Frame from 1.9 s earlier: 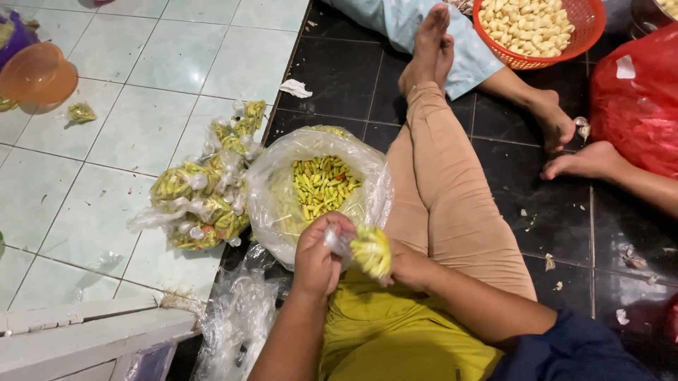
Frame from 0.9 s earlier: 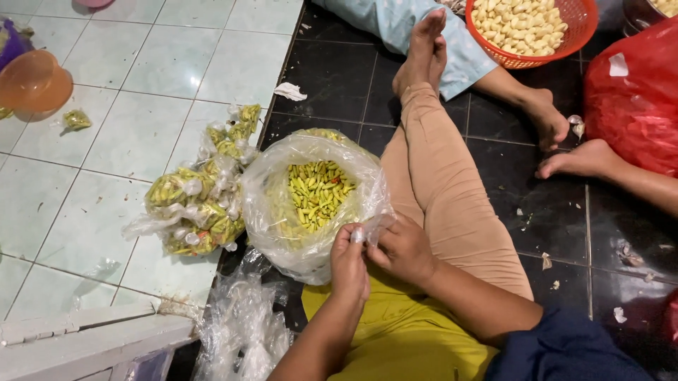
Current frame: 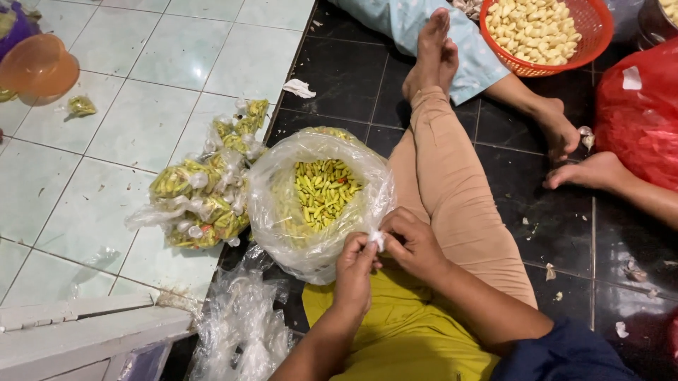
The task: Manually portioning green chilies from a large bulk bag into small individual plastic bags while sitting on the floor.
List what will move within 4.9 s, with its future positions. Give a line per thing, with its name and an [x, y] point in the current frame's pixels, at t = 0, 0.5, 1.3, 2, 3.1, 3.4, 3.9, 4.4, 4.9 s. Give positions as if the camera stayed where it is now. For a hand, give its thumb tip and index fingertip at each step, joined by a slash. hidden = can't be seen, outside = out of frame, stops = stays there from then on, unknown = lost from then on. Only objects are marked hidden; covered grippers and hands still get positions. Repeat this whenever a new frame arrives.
small plastic bag of chilies: [376, 242] [346, 213] hidden hidden hidden hidden hidden hidden hidden
small plastic bag of chilies: hidden hidden hidden hidden [318, 302] [343, 291] [384, 199] [328, 243] [362, 252]
bunch of empty clear plastic bags: [244, 325] [244, 325] [244, 325] [250, 354] [280, 351] [247, 348] [274, 338] [235, 366] [235, 366]
left hand: [373, 241]/[377, 245] [339, 222]/[329, 218] [207, 148]/[203, 131] [245, 300]/[246, 304] [298, 318]/[299, 317] [326, 321]/[331, 291] [275, 312]/[260, 286] [311, 231]/[316, 241] [360, 255]/[341, 224]
right hand: [383, 235]/[384, 238] [396, 216]/[393, 202] [404, 191]/[403, 181] [400, 209]/[399, 205] [331, 328]/[314, 272] [362, 282]/[369, 286] [427, 207]/[426, 207] [387, 249]/[390, 247] [373, 267]/[363, 234]

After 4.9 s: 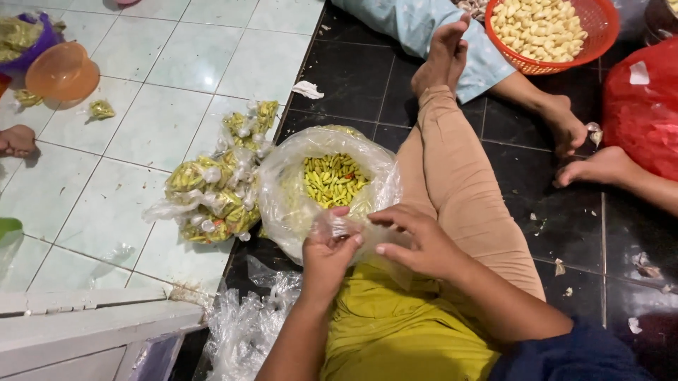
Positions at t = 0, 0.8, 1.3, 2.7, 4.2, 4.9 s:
small plastic bag of chilies: [366, 235] [370, 236] [377, 233] [366, 237] [354, 246] [348, 237]
left hand: [364, 239]/[346, 209] [339, 218]/[332, 220] [322, 231]/[332, 201] [354, 258]/[364, 243] [338, 257]/[342, 266] [325, 237]/[329, 245]
right hand: [376, 249]/[367, 218] [384, 239]/[381, 210] [396, 214]/[396, 208] [387, 244]/[380, 234] [378, 255]/[369, 257] [364, 257]/[364, 231]

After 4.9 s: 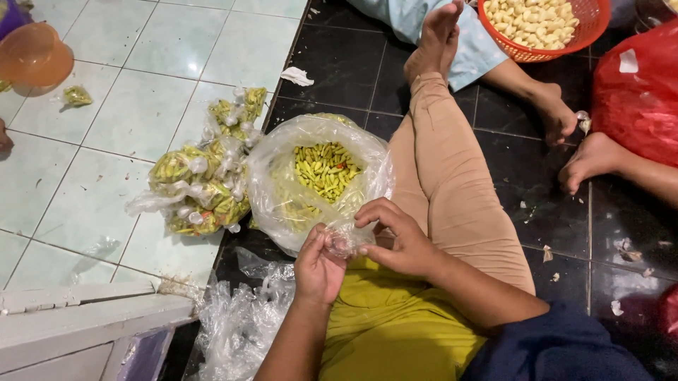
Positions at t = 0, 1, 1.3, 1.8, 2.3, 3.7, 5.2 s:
small plastic bag of chilies: [341, 231] [341, 208] [333, 203] [312, 204] [267, 192] [278, 168] [350, 198]
left hand: [318, 232]/[322, 239] [330, 224]/[323, 210] [326, 218]/[322, 202] [349, 225]/[287, 165] [297, 197]/[245, 168] [308, 164]/[274, 146] [225, 250]/[221, 242]
right hand: [359, 251]/[357, 224] [350, 227]/[365, 195] [362, 227]/[353, 206] [335, 194]/[334, 195] [310, 146]/[306, 148] [272, 152]/[259, 146] [345, 215]/[342, 187]

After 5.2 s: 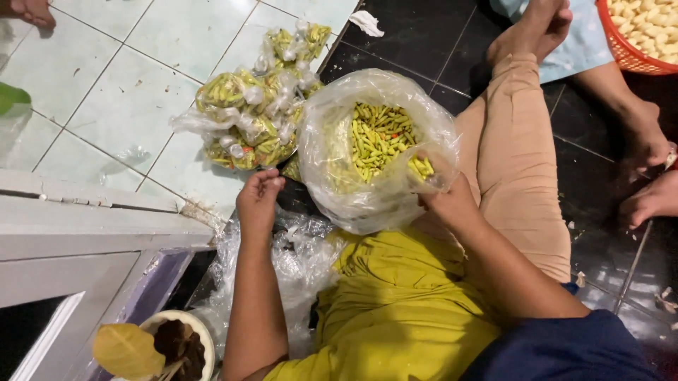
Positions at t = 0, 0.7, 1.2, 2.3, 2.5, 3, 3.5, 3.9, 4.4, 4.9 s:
small plastic bag of chilies: [424, 169] [435, 175] [433, 176] [412, 164] [411, 163] [404, 166] [413, 156] [374, 132] [383, 142] [379, 139]
single green chili: hidden hidden hidden [274, 236] [276, 232] [306, 173] hidden hidden hidden hidden
left hand: [278, 182]/[275, 172] [292, 228]/[289, 225] [282, 217]/[278, 217] [260, 232]/[258, 232] [273, 237]/[268, 235] [304, 184]/[303, 173] [397, 151]/[383, 142] [356, 128]/[352, 124] [368, 136]/[366, 129] [359, 127]/[359, 121]
right hand: [414, 185]/[418, 155] [426, 191]/[428, 159] [423, 192]/[427, 163] [403, 178]/[408, 149] [404, 176]/[407, 152] [398, 182]/[401, 150] [409, 173]/[413, 161] [442, 138]/[439, 132] [434, 145]/[440, 135] [394, 159]/[390, 129]

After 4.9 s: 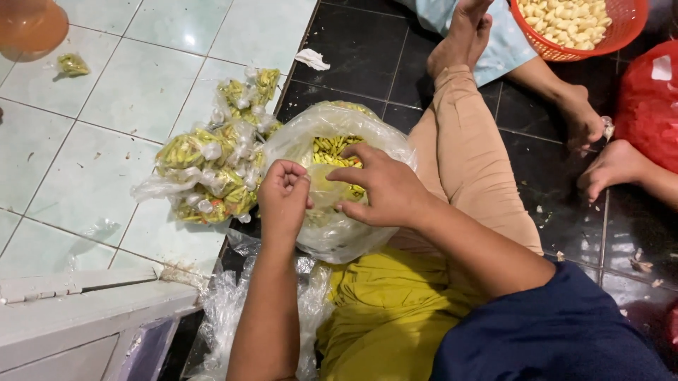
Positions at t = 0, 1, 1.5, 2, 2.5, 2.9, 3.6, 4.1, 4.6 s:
left hand: [304, 181]/[303, 176] [303, 176]/[305, 175] [303, 163]/[306, 164] [304, 161]/[308, 162] [295, 171]/[300, 170] [296, 172]/[301, 169] [299, 162]/[303, 164] [293, 161]/[297, 159] [291, 165]/[294, 163]
right hand: [343, 207]/[331, 180] [359, 192]/[353, 186] [327, 159]/[318, 147] [327, 147]/[311, 145] [350, 211]/[339, 177] [358, 183]/[349, 177] [324, 165]/[308, 159] [334, 176]/[333, 170] [338, 172]/[340, 166]

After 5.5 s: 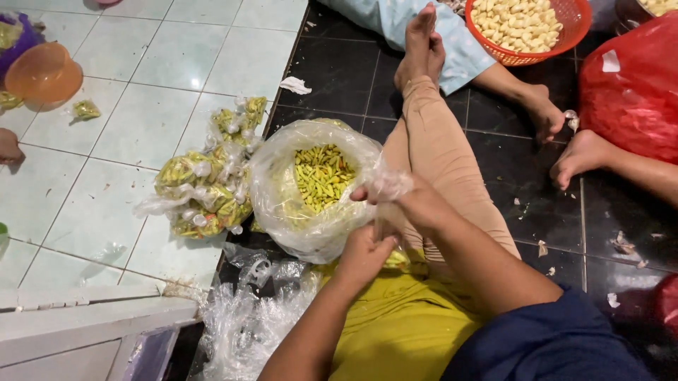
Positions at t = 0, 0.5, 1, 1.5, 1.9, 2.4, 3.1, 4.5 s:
small plastic bag of chilies: [389, 228] [396, 267] [354, 221] [352, 252] [370, 211] [381, 216] [370, 187] [264, 125]
left hand: [394, 243]/[398, 242] [412, 268]/[408, 269] [324, 220]/[331, 217] [343, 216]/[343, 229] [364, 206]/[370, 200] [384, 209]/[378, 217] [365, 177]/[372, 185] [284, 273]/[264, 276]
right hand: [376, 185]/[364, 192] [460, 170]/[442, 149] [386, 222]/[396, 223] [372, 229]/[373, 236] [365, 232]/[371, 211] [390, 208]/[392, 211] [379, 184]/[375, 181] [391, 191]/[390, 191]

